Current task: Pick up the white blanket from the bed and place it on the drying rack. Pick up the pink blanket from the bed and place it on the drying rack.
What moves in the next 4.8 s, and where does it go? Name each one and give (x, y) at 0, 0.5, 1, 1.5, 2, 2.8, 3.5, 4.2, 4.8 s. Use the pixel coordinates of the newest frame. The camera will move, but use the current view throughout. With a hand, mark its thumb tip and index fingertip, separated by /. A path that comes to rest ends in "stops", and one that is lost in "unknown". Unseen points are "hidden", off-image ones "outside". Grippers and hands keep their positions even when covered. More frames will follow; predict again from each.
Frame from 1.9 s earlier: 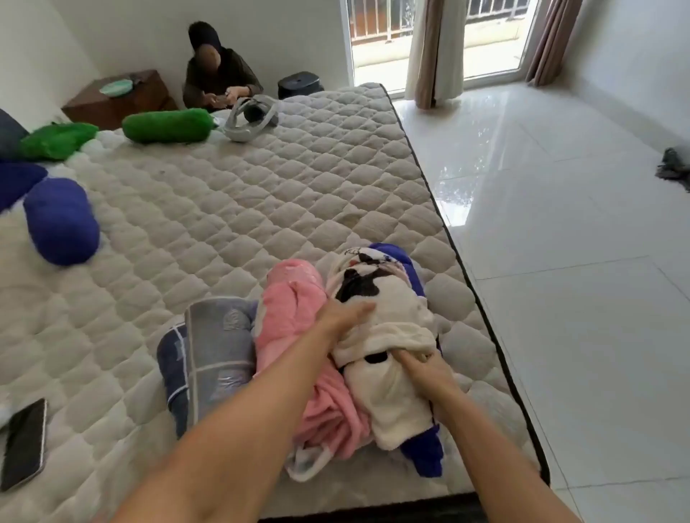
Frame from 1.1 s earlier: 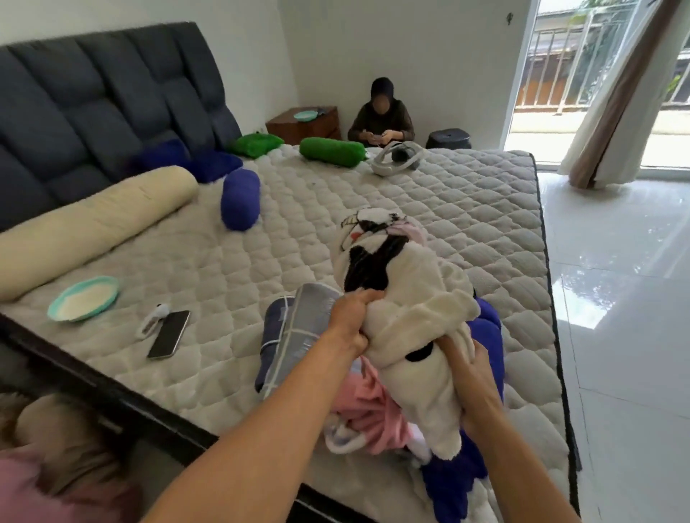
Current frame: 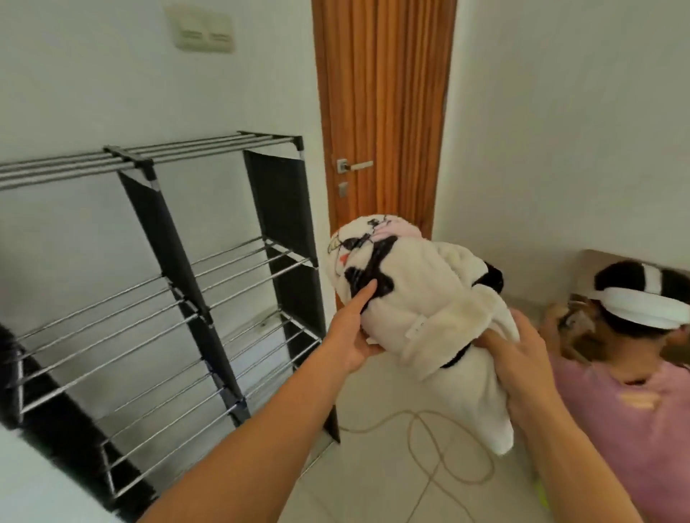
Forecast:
white cow-print blanket: (423, 311) (304, 255) (271, 251) (277, 244) stops
left hand: (380, 284)/(377, 291) (272, 232)/(270, 242) (255, 228)/(242, 236) (283, 233)/(264, 221) (497, 383)/(495, 385) unknown
right hand: (474, 326)/(479, 316) (333, 247)/(340, 232) (284, 232)/(298, 229) (328, 258)/(345, 255) (583, 465)/(583, 466) unknown

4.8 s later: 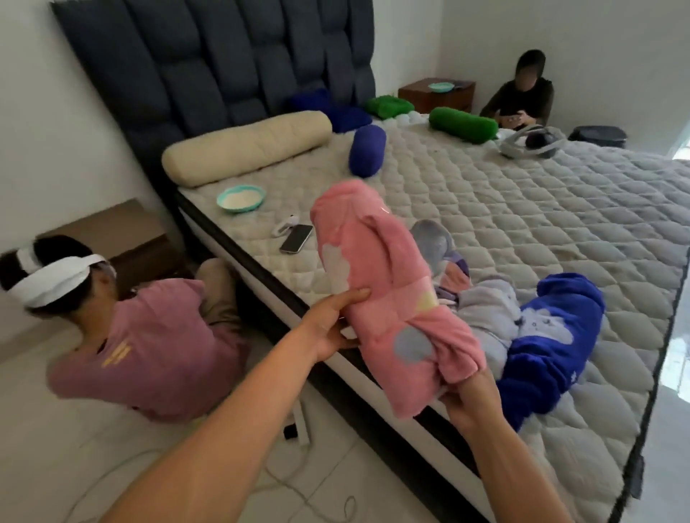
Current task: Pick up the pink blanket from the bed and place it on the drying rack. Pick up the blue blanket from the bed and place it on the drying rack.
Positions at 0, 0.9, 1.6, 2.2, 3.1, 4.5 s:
right hand: (449, 352)/(442, 344) outside unknown

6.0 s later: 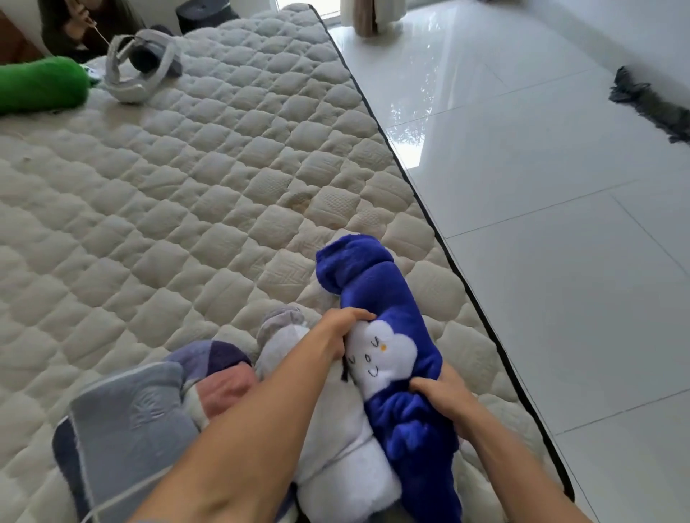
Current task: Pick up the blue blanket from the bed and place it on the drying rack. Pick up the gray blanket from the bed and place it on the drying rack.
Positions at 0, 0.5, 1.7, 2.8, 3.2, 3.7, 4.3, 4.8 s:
left hand: (382, 319)/(370, 321) (362, 310)/(356, 295) unknown
right hand: (413, 390)/(406, 367) (438, 394)/(424, 352) unknown

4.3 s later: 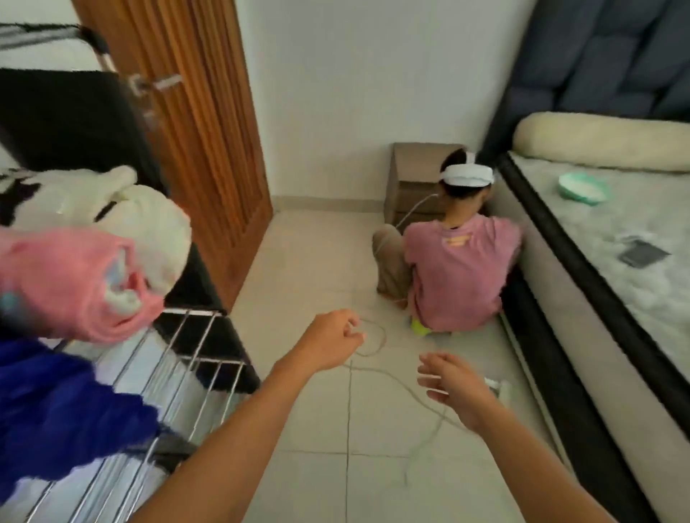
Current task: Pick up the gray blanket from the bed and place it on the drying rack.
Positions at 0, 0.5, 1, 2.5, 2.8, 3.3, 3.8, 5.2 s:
left hand: (365, 335)/(359, 328) outside outside outside outside outside outside outside
right hand: (420, 357)/(419, 361) outside outside outside outside outside/(544, 448) outside/(217, 471) outside

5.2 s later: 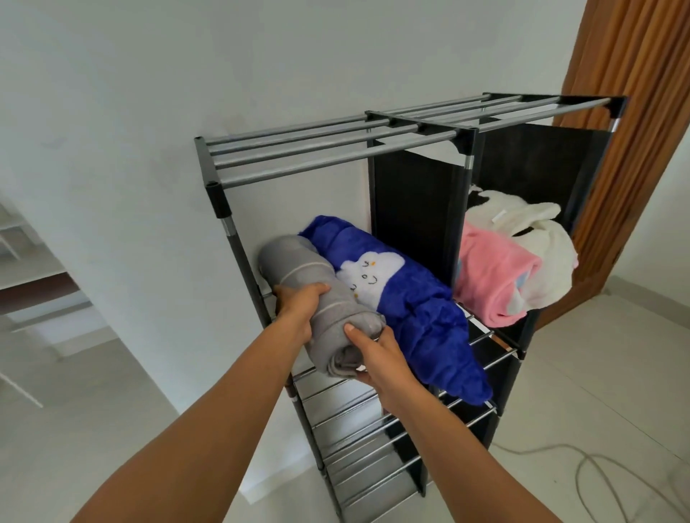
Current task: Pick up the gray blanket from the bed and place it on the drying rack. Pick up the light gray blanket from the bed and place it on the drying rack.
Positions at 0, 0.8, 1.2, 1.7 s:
left hand: (330, 289)/(284, 288) (565, 405)/(560, 378) unknown
right hand: (343, 329)/(362, 317) (613, 518)/(605, 518) unknown

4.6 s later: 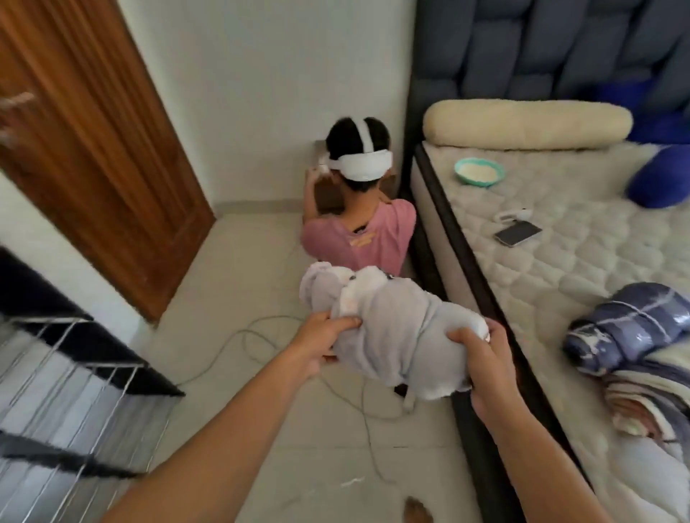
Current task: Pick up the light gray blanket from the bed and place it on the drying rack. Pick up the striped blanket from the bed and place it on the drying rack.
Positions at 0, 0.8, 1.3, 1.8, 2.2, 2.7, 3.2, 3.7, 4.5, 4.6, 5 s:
light gray blanket: (394, 329) (101, 300) (40, 297) (31, 292) (32, 286) (22, 284) hidden hidden hidden hidden hidden
purple, cream and coral striped blanket: (650, 397) (650, 397) (650, 397) (650, 397) (650, 397) (650, 397) (650, 397) (650, 397) outside outside outside
left hand: (361, 320)/(359, 312) (95, 322)/(97, 324) (21, 313)/(22, 319) (21, 309)/(8, 315) (38, 307)/(14, 300) (216, 262)/(217, 260) (446, 330)/(441, 333) (621, 386)/(610, 384) outside outside outside
right hand: (450, 329)/(466, 316) (167, 305)/(179, 293) (96, 311)/(114, 306) (72, 318)/(71, 310) (83, 312)/(96, 307) (300, 243)/(296, 240) (571, 412)/(561, 404) outside/(684, 480) outside outside outside

